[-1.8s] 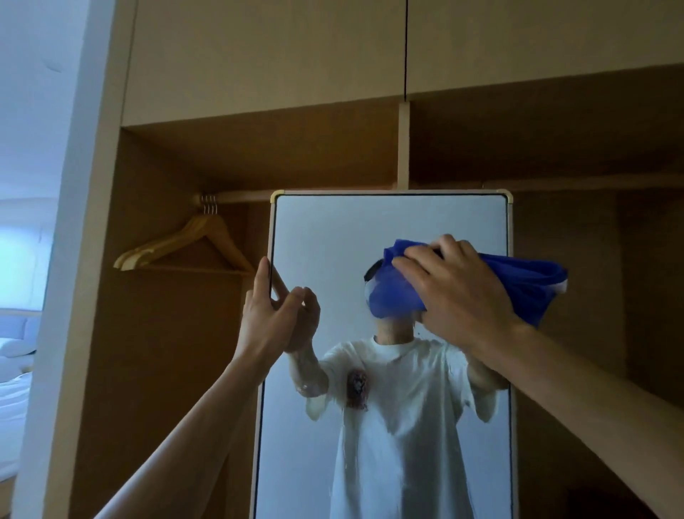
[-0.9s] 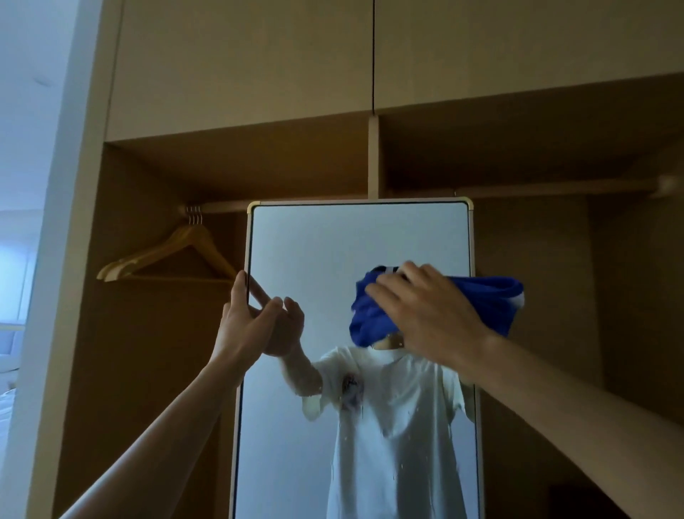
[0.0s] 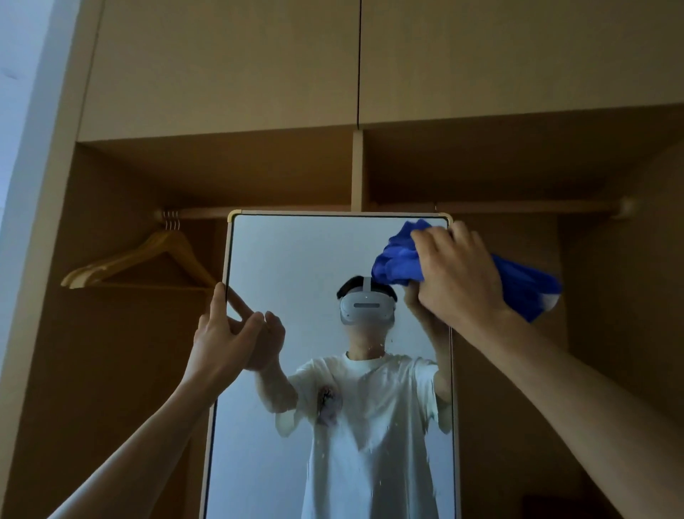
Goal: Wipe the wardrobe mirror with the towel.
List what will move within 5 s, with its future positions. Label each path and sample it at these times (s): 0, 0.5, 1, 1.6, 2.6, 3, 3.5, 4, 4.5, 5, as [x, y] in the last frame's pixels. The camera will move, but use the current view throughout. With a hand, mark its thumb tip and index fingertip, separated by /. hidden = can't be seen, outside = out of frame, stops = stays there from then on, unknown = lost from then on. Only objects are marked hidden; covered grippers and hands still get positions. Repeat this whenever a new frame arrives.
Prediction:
blue towel: [476, 273] [481, 255] [481, 283] [451, 303] [459, 432] [462, 375] [461, 349] [442, 405] [425, 448] [400, 442]
left hand: [262, 311]/[222, 281] [259, 313]/[222, 282] [260, 316]/[222, 284] [259, 325]/[219, 292] [255, 361]/[214, 324] [256, 372]/[217, 335] [251, 383]/[214, 343] [250, 390]/[212, 348] stops
right hand: [426, 279]/[422, 243] [437, 257]/[427, 221] [436, 286]/[422, 254] [408, 311]/[392, 277] [433, 451]/[394, 410] [424, 386]/[402, 344] [420, 358]/[402, 316] [408, 406]/[377, 375] [386, 458]/[356, 433] [366, 455]/[336, 431]

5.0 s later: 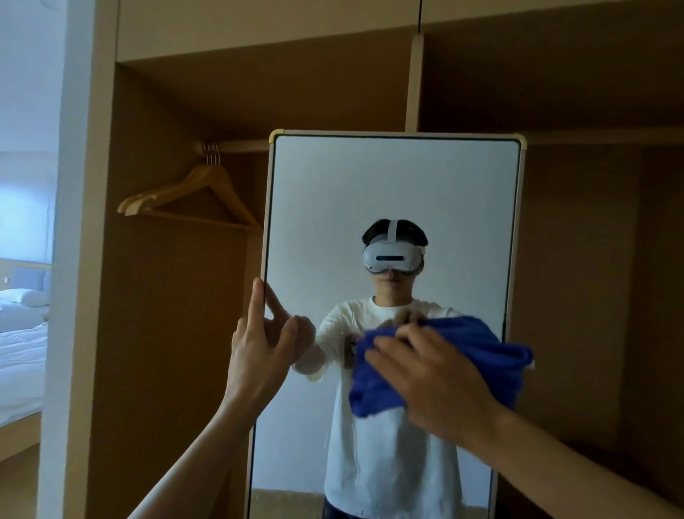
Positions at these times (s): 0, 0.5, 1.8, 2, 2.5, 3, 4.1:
blue towel: [444, 372] [429, 314] [419, 310] [460, 217] [405, 352] [391, 357] [372, 297]
left hand: [295, 317]/[256, 275] [291, 321]/[252, 281] [299, 305]/[259, 266] [296, 309]/[258, 269] [294, 304]/[260, 266] [289, 314]/[258, 272] [262, 330]/[251, 280]
right hand: [407, 381]/[378, 358] [388, 316]/[368, 290] [383, 303]/[359, 291] [416, 211]/[408, 175] [367, 352]/[345, 337] [353, 361]/[332, 333] [341, 299]/[317, 266]

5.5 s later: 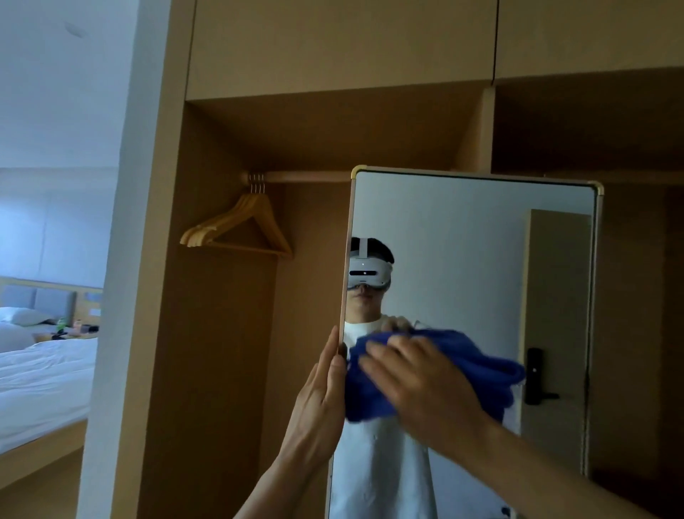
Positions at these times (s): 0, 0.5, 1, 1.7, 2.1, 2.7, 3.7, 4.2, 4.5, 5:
blue towel: [433, 380] [433, 299] [430, 352] [432, 359] [425, 433] [412, 472] [418, 452] [422, 442] outside [433, 464]
right hand: [391, 386]/[367, 358] [393, 307]/[370, 276] [386, 343]/[364, 318] [385, 350]/[367, 324] [373, 430]/[356, 410] [360, 472]/[342, 453] [370, 449]/[350, 420] [383, 437]/[358, 403] outside [398, 455]/[369, 423]

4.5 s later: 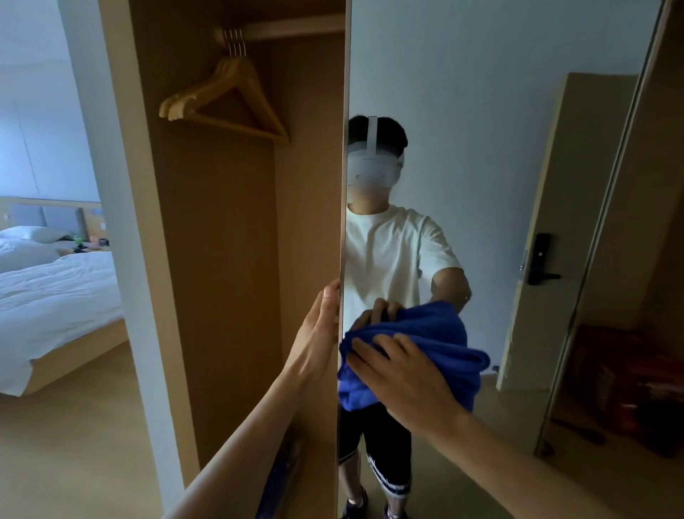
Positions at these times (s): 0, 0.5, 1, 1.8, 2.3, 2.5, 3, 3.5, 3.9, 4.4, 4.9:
blue towel: [414, 366] [433, 304] [448, 313] [476, 326] [512, 303] [511, 334] [541, 299] [558, 330] [559, 343] [581, 313] [594, 317]
left hand: [331, 280]/[356, 277] [334, 294]/[348, 284] [343, 306]/[349, 287] [376, 328]/[348, 293] [390, 324]/[339, 291] [392, 322]/[341, 292] [394, 330]/[339, 297] [396, 332]/[341, 299] [400, 335]/[342, 302] [398, 338]/[341, 304] [403, 344]/[341, 304]
right hand: [373, 380]/[353, 353] [401, 300]/[374, 276] [413, 308]/[387, 289] [443, 320]/[417, 301] [483, 302]/[453, 279] [476, 331]/[452, 309] [512, 297]/[479, 275] [525, 320]/[494, 300] [523, 336]/[494, 316] [552, 310]/[519, 282] [564, 313]/[532, 287]

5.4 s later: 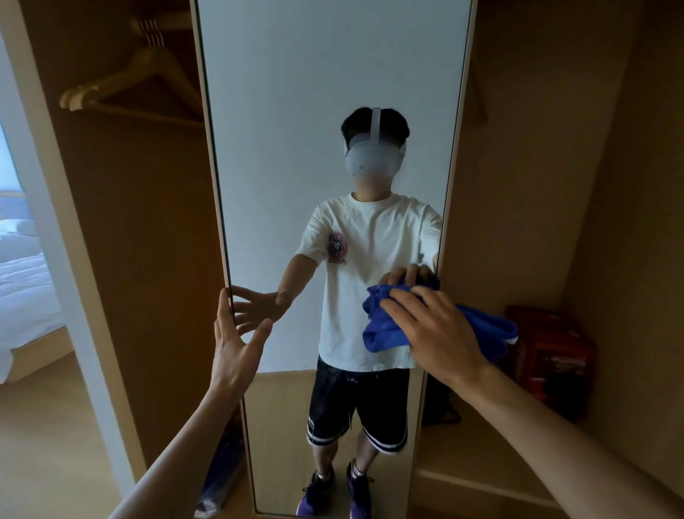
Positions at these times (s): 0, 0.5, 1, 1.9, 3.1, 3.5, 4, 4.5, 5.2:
blue towel: [440, 326] [438, 338] [450, 246] [441, 369] [419, 365] [411, 414] [400, 403] [389, 377] [380, 394]
left hand: [270, 319]/[226, 284] [272, 317]/[226, 285] [272, 319]/[227, 285] [271, 347]/[234, 309] [274, 375]/[238, 340] [269, 377]/[235, 344] [272, 379]/[236, 348] stops
right hand: [418, 323]/[392, 300] [412, 330]/[391, 312] [421, 244]/[402, 217] [413, 365]/[390, 347] [393, 363]/[374, 340] [385, 425]/[364, 407] [370, 414]/[352, 394] [361, 390]/[343, 366] [352, 412]/[336, 389]

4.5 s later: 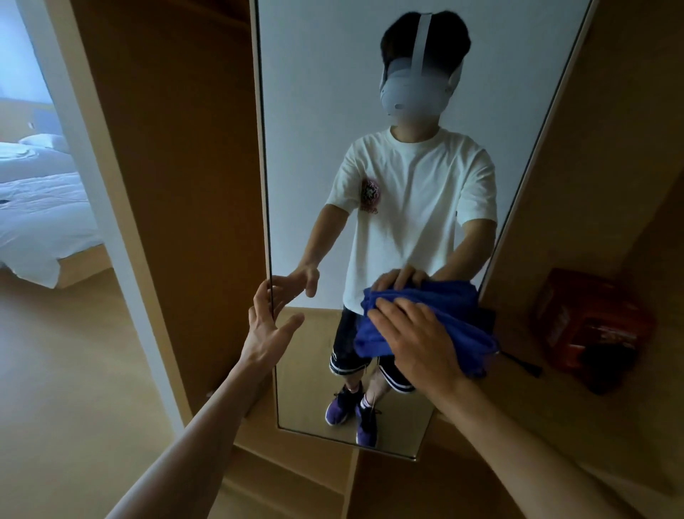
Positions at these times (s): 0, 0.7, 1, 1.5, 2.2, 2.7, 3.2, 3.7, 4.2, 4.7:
blue towel: [426, 330] [414, 345] [422, 298] [404, 325] [399, 307] [378, 337] [369, 343] [349, 318] [328, 294] [317, 297]
left hand: [304, 313]/[271, 278] [304, 316]/[273, 281] [306, 316]/[273, 279] [301, 320]/[269, 282] [301, 325]/[270, 284] [294, 330]/[268, 292] [295, 331]/[276, 296] [280, 314]/[277, 298] [254, 293]/[278, 304] [253, 295]/[275, 304]
right hand: [394, 338]/[378, 312] [382, 359]/[368, 334] [393, 296]/[373, 274] [373, 323]/[357, 304] [363, 305]/[349, 282] [347, 351]/[334, 324] [345, 380]/[327, 340] [316, 335]/[302, 308] [290, 293]/[280, 272] [281, 297]/[271, 280]

